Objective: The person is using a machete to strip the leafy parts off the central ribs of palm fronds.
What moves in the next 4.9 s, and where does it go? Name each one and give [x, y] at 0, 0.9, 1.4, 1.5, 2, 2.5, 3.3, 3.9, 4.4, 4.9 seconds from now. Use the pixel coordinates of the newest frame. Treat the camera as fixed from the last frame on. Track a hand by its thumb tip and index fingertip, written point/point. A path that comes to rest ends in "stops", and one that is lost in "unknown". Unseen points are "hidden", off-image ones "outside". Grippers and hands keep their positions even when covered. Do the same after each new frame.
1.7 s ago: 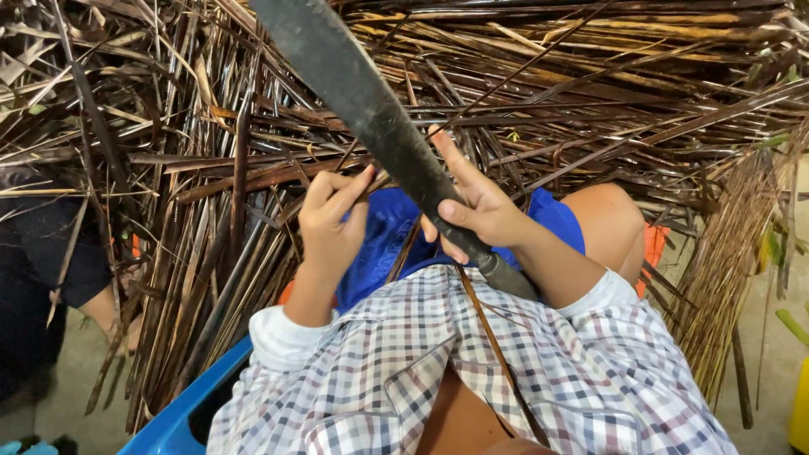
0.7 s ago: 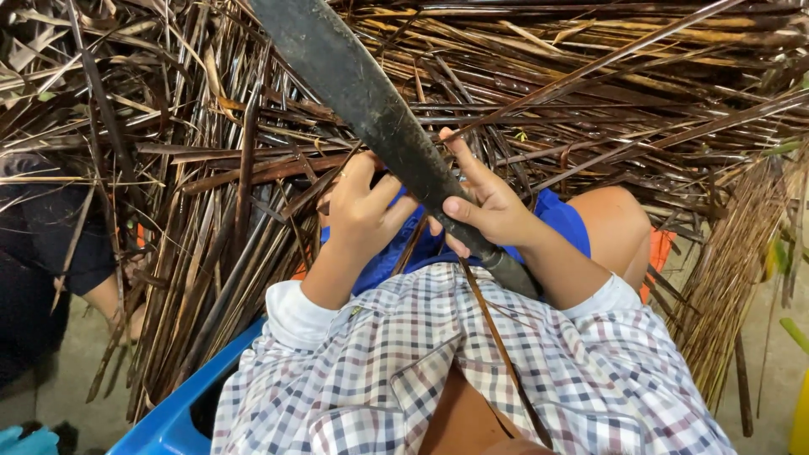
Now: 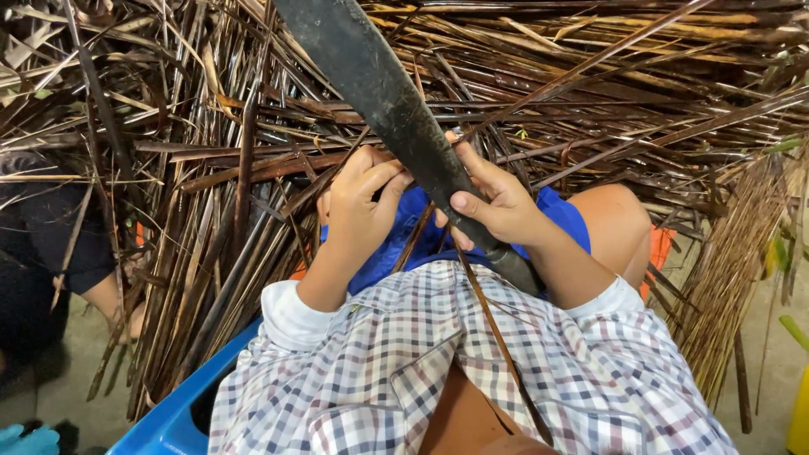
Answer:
machete: [404, 124] [506, 103] [457, 117] [414, 119] [410, 116] [526, 100] [560, 89] [587, 89] [595, 87] [622, 76]
long brown palm leaflet with central rib: [544, 91] [535, 98] [528, 98] [530, 98] [523, 88] [524, 102] [510, 107] [497, 109] [489, 108] [489, 106]
left hand: [408, 165]/[410, 168] [383, 184]/[389, 174] [385, 174]/[385, 159] [388, 170]/[391, 159] [386, 171]/[389, 160] [376, 183]/[377, 169] [325, 204]/[326, 195] [290, 207]/[295, 201] [264, 210]/[271, 206] [226, 220]/[234, 218]
right hand: [453, 198]/[447, 131] [512, 162]/[527, 86] [482, 188]/[495, 101] [458, 204]/[462, 115] [454, 195]/[451, 115] [533, 154]/[557, 78] [557, 141]/[596, 68] [580, 129]/[628, 56] [584, 121]/[639, 49] [611, 107]/[672, 37]

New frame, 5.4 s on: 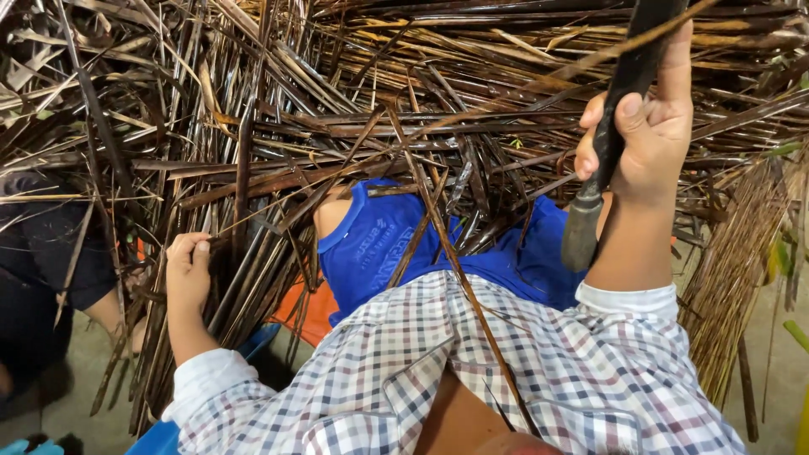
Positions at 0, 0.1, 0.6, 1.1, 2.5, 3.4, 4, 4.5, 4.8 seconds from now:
machete: [629, 82] [627, 78] [646, 70] [705, 83] [385, 128] [388, 129] [401, 126] [354, 149] [351, 156]
long brown palm leaflet with central rib: [487, 107] [484, 103] [450, 120] [477, 123] [529, 112] [555, 76] [511, 83] [514, 77] [508, 87]
left hand: [203, 245]/[213, 239] [208, 245]/[216, 240] [217, 250]/[228, 245] [201, 259]/[207, 252] [409, 174]/[423, 167] [385, 178]/[395, 165] [389, 186]/[390, 167] [363, 190]/[385, 186] [367, 197]/[379, 201]
right hand: [627, 101]/[683, 28] [626, 100]/[678, 29] [645, 107]/[688, 21] [710, 87]/[769, 2] [445, 204]/[435, 129] [449, 209]/[439, 136] [448, 201]/[439, 125] [424, 223]/[410, 160] [421, 227]/[403, 166]

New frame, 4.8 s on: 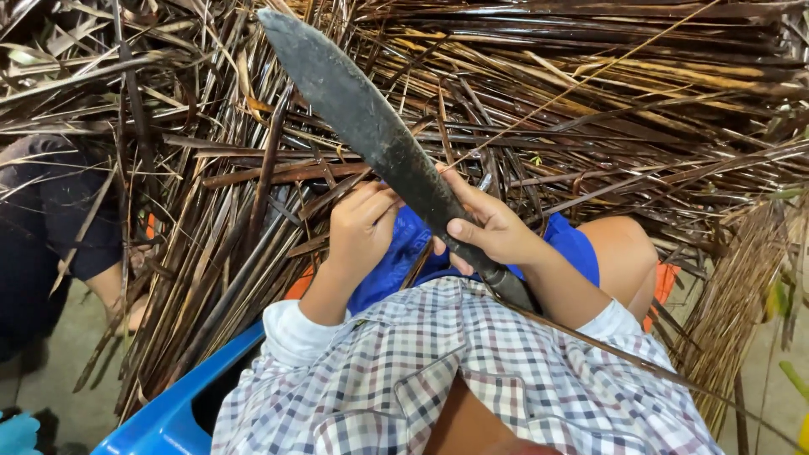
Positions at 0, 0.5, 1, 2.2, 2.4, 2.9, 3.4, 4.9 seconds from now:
machete: [389, 152] [380, 152] [384, 146] [443, 134] [457, 134] [504, 123] [597, 121] [573, 111]
long brown palm leaflet with central rib: [550, 101] [528, 96] [500, 110] [528, 112] [532, 121] [553, 131] [501, 151] [632, 62]
left hand: [398, 194]/[409, 199] [372, 211]/[380, 210] [338, 225]/[345, 224] [380, 201]/[386, 197] [373, 201]/[380, 198] [359, 207]/[365, 208] [305, 205]/[313, 205] [437, 96]/[444, 94]
right hand: [450, 228]/[439, 167] [445, 227]/[435, 167] [441, 222]/[432, 157] [476, 208]/[476, 136] [483, 203]/[490, 130] [519, 192]/[536, 124] [592, 169]/[621, 114] [575, 150]/[576, 110]

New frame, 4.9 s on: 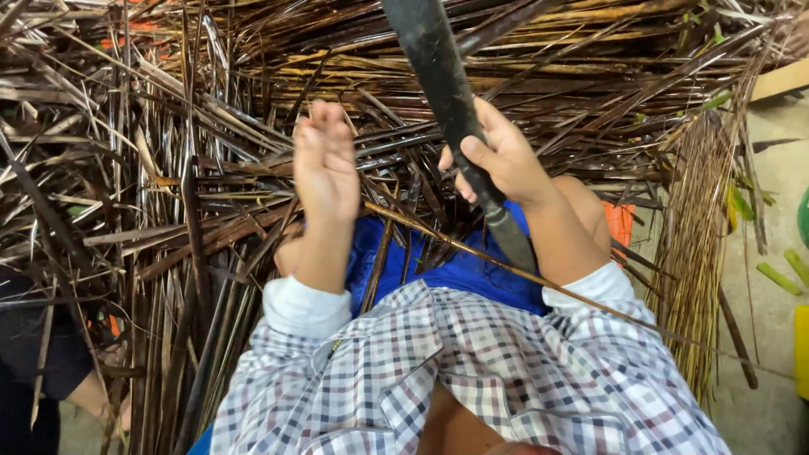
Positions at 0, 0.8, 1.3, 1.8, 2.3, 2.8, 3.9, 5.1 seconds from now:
machete: [449, 101] [431, 126] [400, 146] [416, 147] [395, 153] [393, 146] [357, 170] [360, 179]
long brown palm leaflet with central rib: [487, 35] [514, 112] [462, 110] [467, 117] [456, 130] [445, 127] [386, 174] [395, 154]
left hand: [308, 129]/[312, 125] [413, 205]/[419, 185] [417, 184]/[426, 190] [404, 177]/[411, 173] [407, 172]/[414, 167] [381, 191]/[387, 191] [365, 195]/[379, 193] [345, 209]/[354, 209]
right hand: [463, 141]/[455, 98] [444, 162]/[439, 121] [428, 197]/[419, 139] [438, 197]/[433, 138] [431, 210]/[418, 150] [436, 205]/[431, 134] [413, 229]/[399, 169] [416, 235]/[404, 170]

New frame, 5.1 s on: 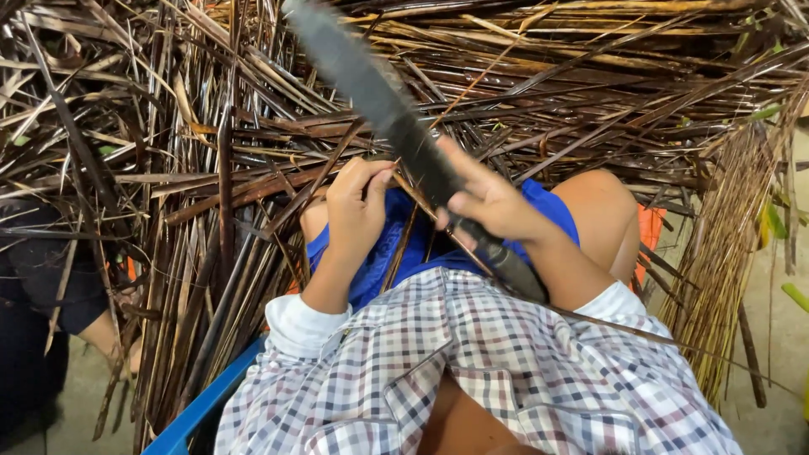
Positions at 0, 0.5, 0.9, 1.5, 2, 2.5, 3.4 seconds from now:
machete: [404, 136] [492, 118] [415, 171] [511, 142] [491, 189] stops
long brown palm leaflet with central rib: [442, 116] [410, 139] [466, 138] [329, 205] hidden hidden hidden
left hand: [385, 167]/[393, 168] [385, 165]/[394, 163] [410, 188]/[419, 191] [323, 194]/[331, 193] [415, 180]/[428, 166] [442, 172]/[431, 131] [353, 172]/[350, 169]
right hand: [453, 201]/[447, 136] [508, 185]/[517, 101] [452, 223]/[441, 165] [510, 174]/[527, 131] [516, 176]/[535, 170] [699, 233]/[691, 227] [707, 276]/[721, 264]

